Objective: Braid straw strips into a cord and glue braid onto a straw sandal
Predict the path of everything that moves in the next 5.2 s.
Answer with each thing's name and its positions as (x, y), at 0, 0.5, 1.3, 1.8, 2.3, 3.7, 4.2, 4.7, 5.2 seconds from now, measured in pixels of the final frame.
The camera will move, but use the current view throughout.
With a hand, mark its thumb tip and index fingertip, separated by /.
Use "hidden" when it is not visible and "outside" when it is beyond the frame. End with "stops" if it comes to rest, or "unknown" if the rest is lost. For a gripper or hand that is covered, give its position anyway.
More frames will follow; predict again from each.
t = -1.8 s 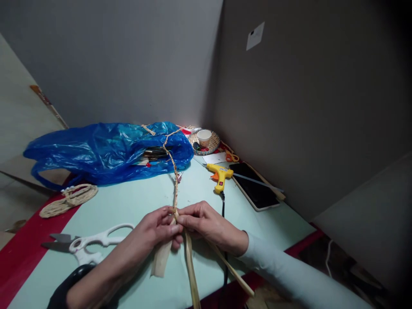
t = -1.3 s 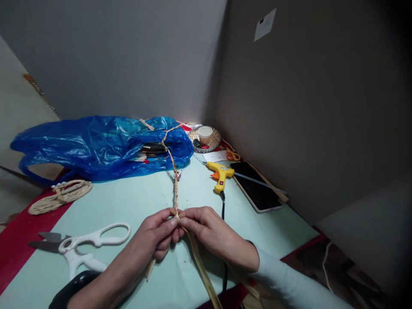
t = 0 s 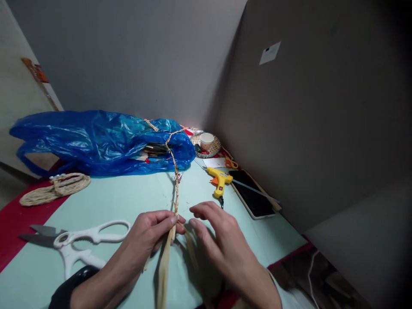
left hand: (182, 214)/(184, 226) (182, 220)/(177, 216) (173, 255)/(188, 242) (169, 210)/(173, 220) (187, 227)/(181, 222) (185, 228)/(183, 233) (179, 230)/(182, 229) (175, 245)/(183, 245) (175, 248)/(182, 244)
right hand: (192, 221)/(186, 218) (177, 222)/(183, 239) (181, 224)/(187, 243) (181, 223)/(182, 241) (183, 231)/(180, 248) (192, 229)/(187, 221) (180, 228)/(175, 243) (182, 229)/(179, 247) (183, 231)/(184, 248)

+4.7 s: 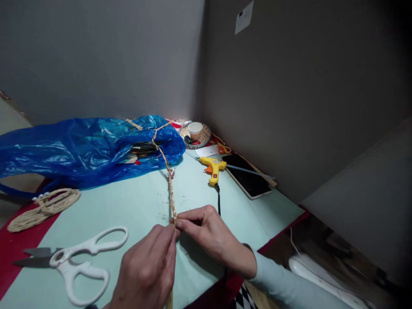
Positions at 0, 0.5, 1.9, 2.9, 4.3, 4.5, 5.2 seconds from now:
left hand: (173, 241)/(182, 239) (174, 243)/(181, 238) (180, 224)/(173, 240) (179, 225)/(177, 236) (171, 232)/(170, 227) (184, 225)/(182, 230) unknown
right hand: (178, 224)/(177, 242) (179, 226)/(182, 241) (184, 233)/(186, 243) (180, 220)/(176, 226) (178, 228)/(174, 244) (179, 230)/(169, 246) (183, 257)/(174, 249)

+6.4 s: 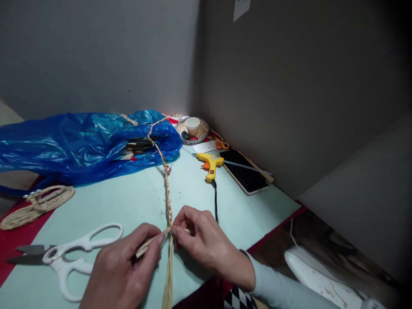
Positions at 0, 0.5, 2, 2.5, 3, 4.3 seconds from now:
wide straw strip: (268, 178) (268, 178) hidden (247, 145) (213, 197) (186, 242)
narrow straw strip: hidden hidden hidden (247, 142) (214, 196) (195, 249)
left hand: (164, 237)/(161, 250) (176, 265)/(182, 256) unknown
right hand: (174, 230)/(175, 236) (173, 227)/(176, 231) (237, 162)/(236, 163) (245, 156)/(245, 154) (210, 192)/(211, 196) (178, 228)/(183, 231)

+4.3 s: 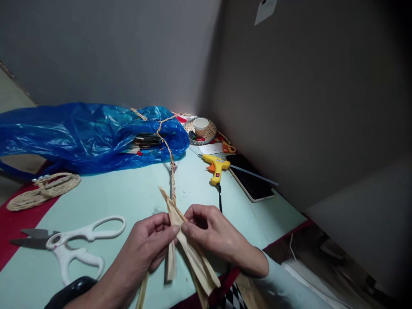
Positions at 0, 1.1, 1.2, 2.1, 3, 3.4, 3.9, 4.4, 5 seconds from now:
wide straw strip: (190, 243) (188, 256) (189, 258) (189, 268) (196, 257) (207, 291) (163, 270) (163, 274) (179, 281)
narrow straw strip: (198, 251) (190, 256) (192, 256) (251, 151) (257, 168) stops
left hand: (187, 231)/(178, 232) (187, 236)/(185, 229) (187, 234)/(186, 226) (185, 226)/(180, 236) (181, 223)/(187, 225) (186, 224)/(188, 223) (183, 225)/(183, 219) (184, 227)/(183, 221) (183, 237)/(180, 233)
right hand: (182, 228)/(186, 231) (175, 238)/(185, 235) (177, 237)/(185, 235) (249, 154)/(245, 153) (189, 232)/(194, 243) (187, 233)/(186, 237) (185, 236)/(185, 241) (184, 226)/(180, 227) (181, 227)/(179, 231)

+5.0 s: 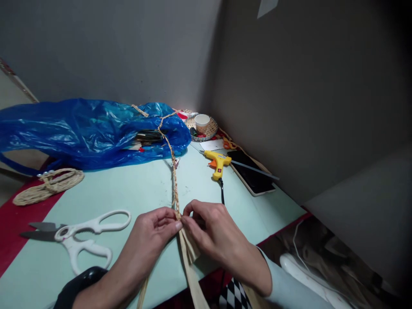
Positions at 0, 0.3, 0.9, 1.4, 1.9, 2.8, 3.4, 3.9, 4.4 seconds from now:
wide straw strip: (188, 266) (188, 272) (181, 227) (191, 244) (210, 261) (228, 281) (230, 272) (229, 272) (234, 280)
left hand: (189, 228)/(185, 225) (187, 220)/(185, 227) (185, 221)/(185, 233) (183, 219)/(179, 237) (178, 222)/(174, 215) (166, 228)/(163, 218) (190, 245)/(189, 224) (165, 274)/(189, 244) (186, 221)/(184, 230)
right hand: (186, 219)/(184, 223) (189, 225)/(190, 233) (187, 237)/(179, 242) (190, 237)/(183, 237) (173, 222)/(170, 228) (174, 225)/(177, 235) (178, 223)/(175, 234) (180, 220)/(179, 232) (181, 223)/(176, 235)

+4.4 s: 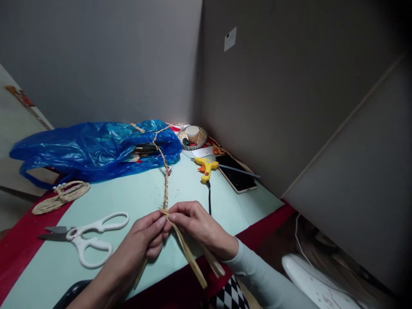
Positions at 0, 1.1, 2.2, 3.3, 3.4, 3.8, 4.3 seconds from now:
wide straw strip: (211, 260) (160, 268) (162, 289) (141, 291) (143, 292) (141, 294) (134, 299)
left hand: (173, 215)/(172, 224) (170, 221)/(171, 224) (163, 242)/(166, 234) (172, 222)/(168, 234) (173, 223)/(167, 237) (171, 223)/(173, 223) (171, 226)/(171, 221)
right hand: (168, 216)/(164, 226) (169, 230)/(170, 229) (170, 224)/(168, 232) (169, 226)/(168, 233) (171, 226)/(170, 233) (172, 245)/(164, 243) (166, 227)/(165, 230)

